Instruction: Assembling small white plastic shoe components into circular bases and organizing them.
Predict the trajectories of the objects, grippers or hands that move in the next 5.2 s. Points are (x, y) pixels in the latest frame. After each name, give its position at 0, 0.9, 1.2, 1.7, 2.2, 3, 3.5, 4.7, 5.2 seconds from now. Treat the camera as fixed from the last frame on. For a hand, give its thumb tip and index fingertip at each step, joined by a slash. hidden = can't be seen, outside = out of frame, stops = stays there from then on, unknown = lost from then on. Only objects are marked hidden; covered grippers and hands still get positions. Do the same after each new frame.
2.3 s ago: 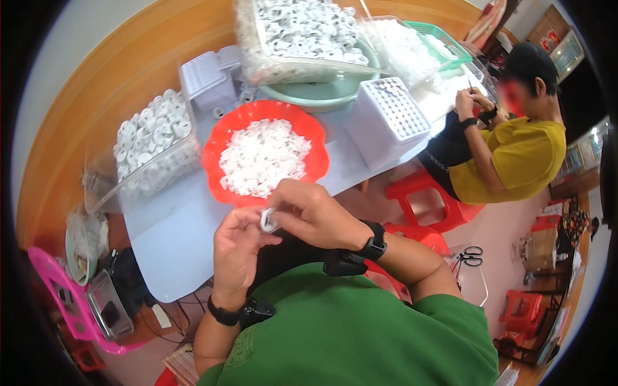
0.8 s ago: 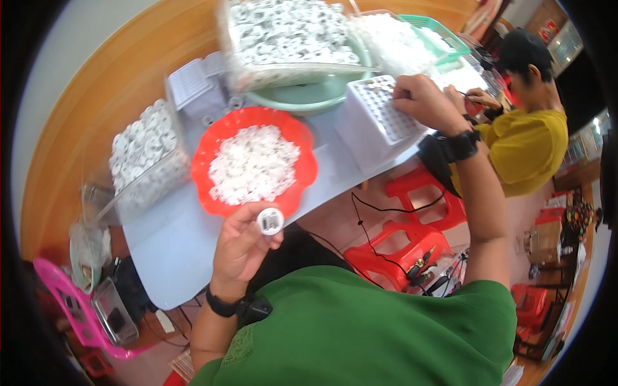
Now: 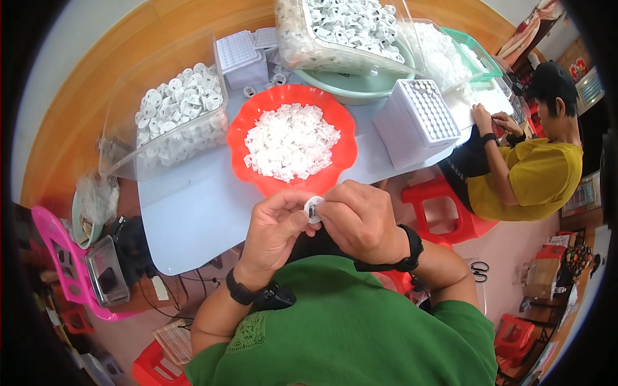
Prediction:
white circular plastic base: (314, 209) (301, 205) (303, 201) (299, 198) (306, 207) (315, 213) (316, 210) (313, 212) (316, 216)
small silver button battery: (315, 209) (301, 206) (301, 202) (299, 199) hidden hidden hidden hidden hidden
left hand: (305, 214)/(312, 197) (292, 208)/(300, 197) (293, 199)/(300, 191) (289, 198)/(297, 188) (294, 210)/(305, 196) (308, 214)/(318, 203) (308, 209)/(317, 200) (302, 212)/(312, 199) (317, 230)/(316, 210)
right hand: (328, 213)/(337, 214) (390, 113)/(390, 108) (412, 79)/(412, 80) (416, 80)/(418, 80) (322, 209)/(325, 204) (327, 215)/(334, 213) (325, 211)/(331, 209) (324, 206)/(329, 197) (323, 232)/(327, 225)

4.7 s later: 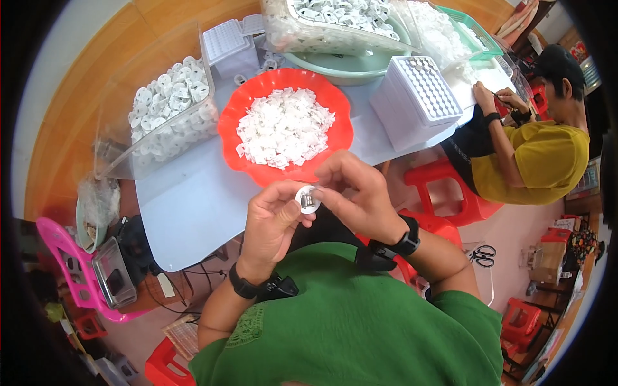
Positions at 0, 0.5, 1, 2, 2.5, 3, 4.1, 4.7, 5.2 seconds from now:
white circular plastic base: (307, 200) (310, 204) (315, 205) (249, 191) (242, 193) (243, 193) (233, 199) (242, 195) (258, 188)
small white plastic cover: hidden hidden hidden hidden hidden hidden hidden (283, 159) (269, 170)
left hand: (296, 200)/(306, 186) (312, 219)/(310, 198) (319, 221)/(315, 200) (240, 190)/(248, 177) (230, 191)/(242, 183) (232, 190)/(243, 185) (220, 201)/(233, 190) (226, 197)/(242, 184) (243, 190)/(259, 169)
right hand: (318, 193)/(323, 183) (319, 221)/(322, 213) (326, 213)/(324, 208) (307, 143)/(294, 137) (307, 149)/(301, 144) (301, 149)/(297, 144) (297, 143)/(303, 146) (290, 160)/(294, 163) (278, 175)/(285, 181)

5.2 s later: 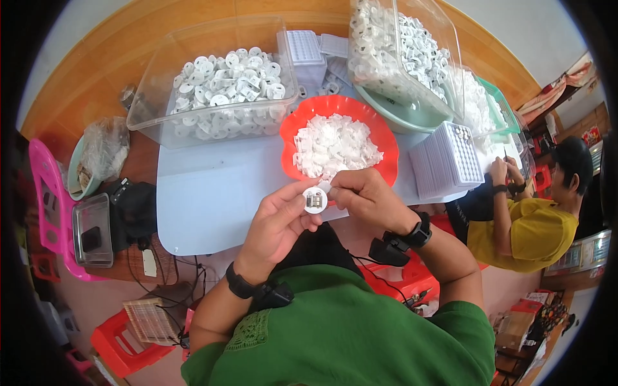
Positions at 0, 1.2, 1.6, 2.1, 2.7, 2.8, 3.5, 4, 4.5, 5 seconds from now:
white circular plastic base: (314, 200) (334, 200) (336, 200) (337, 199) (336, 204) (334, 205) stops
small white plastic cover: (325, 186) (353, 192) (342, 201) (340, 201) (337, 204) (335, 205) (334, 207) (334, 209) (332, 206) hidden
left hand: (301, 197)/(317, 183) (322, 199)/(333, 187) (324, 198)/(334, 187) (326, 200)/(336, 187) (327, 203)/(338, 190) (329, 207)/(338, 191) (324, 208)/(330, 196) (317, 203)/(335, 193) (325, 212)/(331, 192) (335, 220)/(334, 199)
right hand: (335, 194)/(337, 200) (362, 190)/(357, 186) (352, 202)/(350, 197) (353, 203)/(352, 199) (343, 207)/(351, 198) (340, 209)/(349, 202) (331, 212)/(341, 210) (345, 209)/(342, 202) (344, 205)/(340, 198) (341, 216)/(343, 208)

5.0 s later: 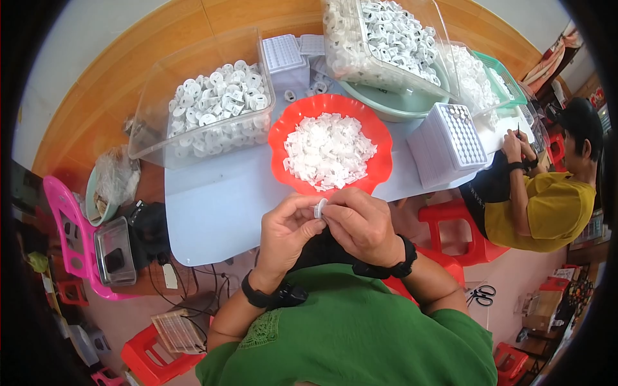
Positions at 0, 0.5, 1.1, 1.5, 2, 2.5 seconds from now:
white circular plastic base: (321, 208) (328, 210) (289, 176) hidden hidden hidden
left hand: (326, 221)/(324, 200) (332, 225)/(329, 204) (279, 177)/(289, 163) (191, 106)/(181, 87) (263, 184)/(264, 167) (262, 196)/(265, 176)
right hand: (332, 216)/(331, 208) (338, 216)/(337, 211) (359, 211)/(360, 204) (411, 152)/(412, 147) (382, 43)/(379, 34) (397, 43)/(399, 38)

